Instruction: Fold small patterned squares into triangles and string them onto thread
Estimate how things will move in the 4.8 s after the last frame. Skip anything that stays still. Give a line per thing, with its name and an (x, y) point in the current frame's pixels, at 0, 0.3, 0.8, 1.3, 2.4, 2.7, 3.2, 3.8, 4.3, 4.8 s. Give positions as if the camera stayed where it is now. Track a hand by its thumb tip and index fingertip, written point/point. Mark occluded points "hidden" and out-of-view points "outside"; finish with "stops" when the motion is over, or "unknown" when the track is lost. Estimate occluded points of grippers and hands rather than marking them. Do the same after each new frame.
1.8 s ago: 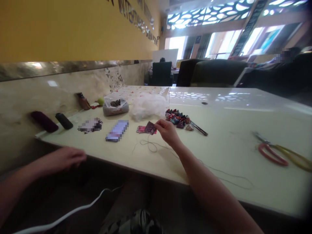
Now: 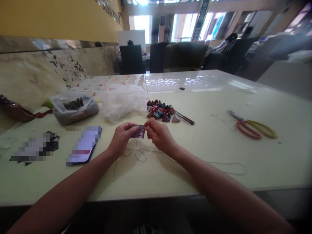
right hand: (146, 128)/(147, 130) (148, 125)/(151, 130) (149, 124)/(151, 129) (138, 131)/(142, 134) (143, 129)/(146, 134) (149, 124)/(149, 128) (147, 129)/(147, 133) (147, 129)/(147, 134) (147, 129)/(147, 134) (145, 129)/(142, 131)

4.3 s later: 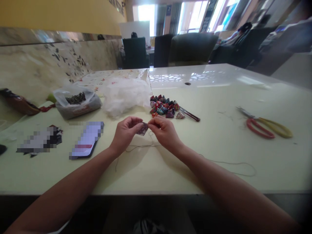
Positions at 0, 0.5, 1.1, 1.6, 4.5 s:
long thread with needle: (151, 146) (151, 145) (150, 145) (150, 145) (189, 143)
right hand: (150, 125)/(149, 130) (148, 125)/(144, 126) (148, 125)/(143, 125) (147, 126)/(145, 126) (207, 144)/(201, 137)

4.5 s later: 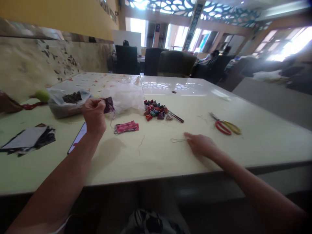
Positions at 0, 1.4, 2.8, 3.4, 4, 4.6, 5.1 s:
dark purple patterned fabric square: hidden (125, 115) (131, 121) (138, 129) (139, 131) stops
long thread with needle: (176, 140) (163, 123) (177, 130) (162, 127) (168, 128) (179, 129) (182, 128)
right hand: (190, 140)/(185, 135) (184, 123)/(179, 125) (168, 103)/(169, 104) (164, 109)/(171, 112) (177, 104)/(181, 108) (193, 105)/(198, 108) (203, 112)/(208, 110)

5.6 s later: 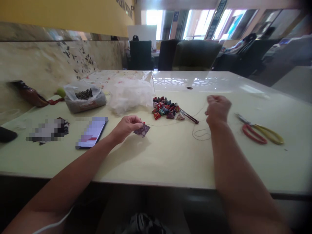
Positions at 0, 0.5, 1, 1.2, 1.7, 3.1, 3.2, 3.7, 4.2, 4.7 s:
left hand: (145, 126)/(142, 126) (146, 122)/(143, 123) (145, 121)/(141, 121) (145, 121)/(142, 122) (145, 121)/(142, 122) (145, 122)/(144, 123) (145, 122)/(144, 123) (146, 125)/(144, 125) (149, 126)/(146, 129) (150, 129)/(146, 132)

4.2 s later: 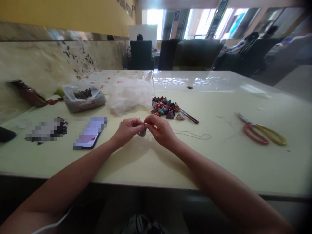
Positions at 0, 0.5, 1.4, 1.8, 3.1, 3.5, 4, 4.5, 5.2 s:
dark purple patterned fabric square: (143, 131) (145, 132) (120, 110) (133, 116) (135, 119) (136, 121) (136, 121) (136, 121) (142, 127)
long thread with needle: (190, 135) (191, 135) (206, 115) (154, 125) (156, 125) (168, 127) (172, 125) (175, 123) (186, 125)
left hand: (148, 127)/(144, 129) (148, 129)/(144, 132) (117, 108)/(117, 107) (130, 114)/(128, 114) (133, 116)/(131, 116) (134, 118)/(133, 117) (135, 118)/(133, 118) (136, 119)/(135, 118) (143, 122)/(140, 124)
right hand: (146, 125)/(146, 127) (146, 124)/(145, 130) (244, 107)/(247, 103) (156, 111)/(156, 113) (156, 114)/(154, 113) (167, 108)/(176, 112) unknown

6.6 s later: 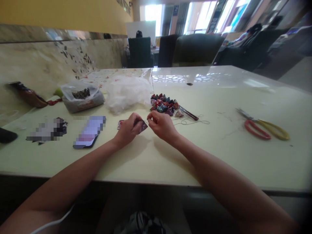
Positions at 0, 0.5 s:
right hand: (150, 121)/(148, 122) (147, 125)/(153, 128)

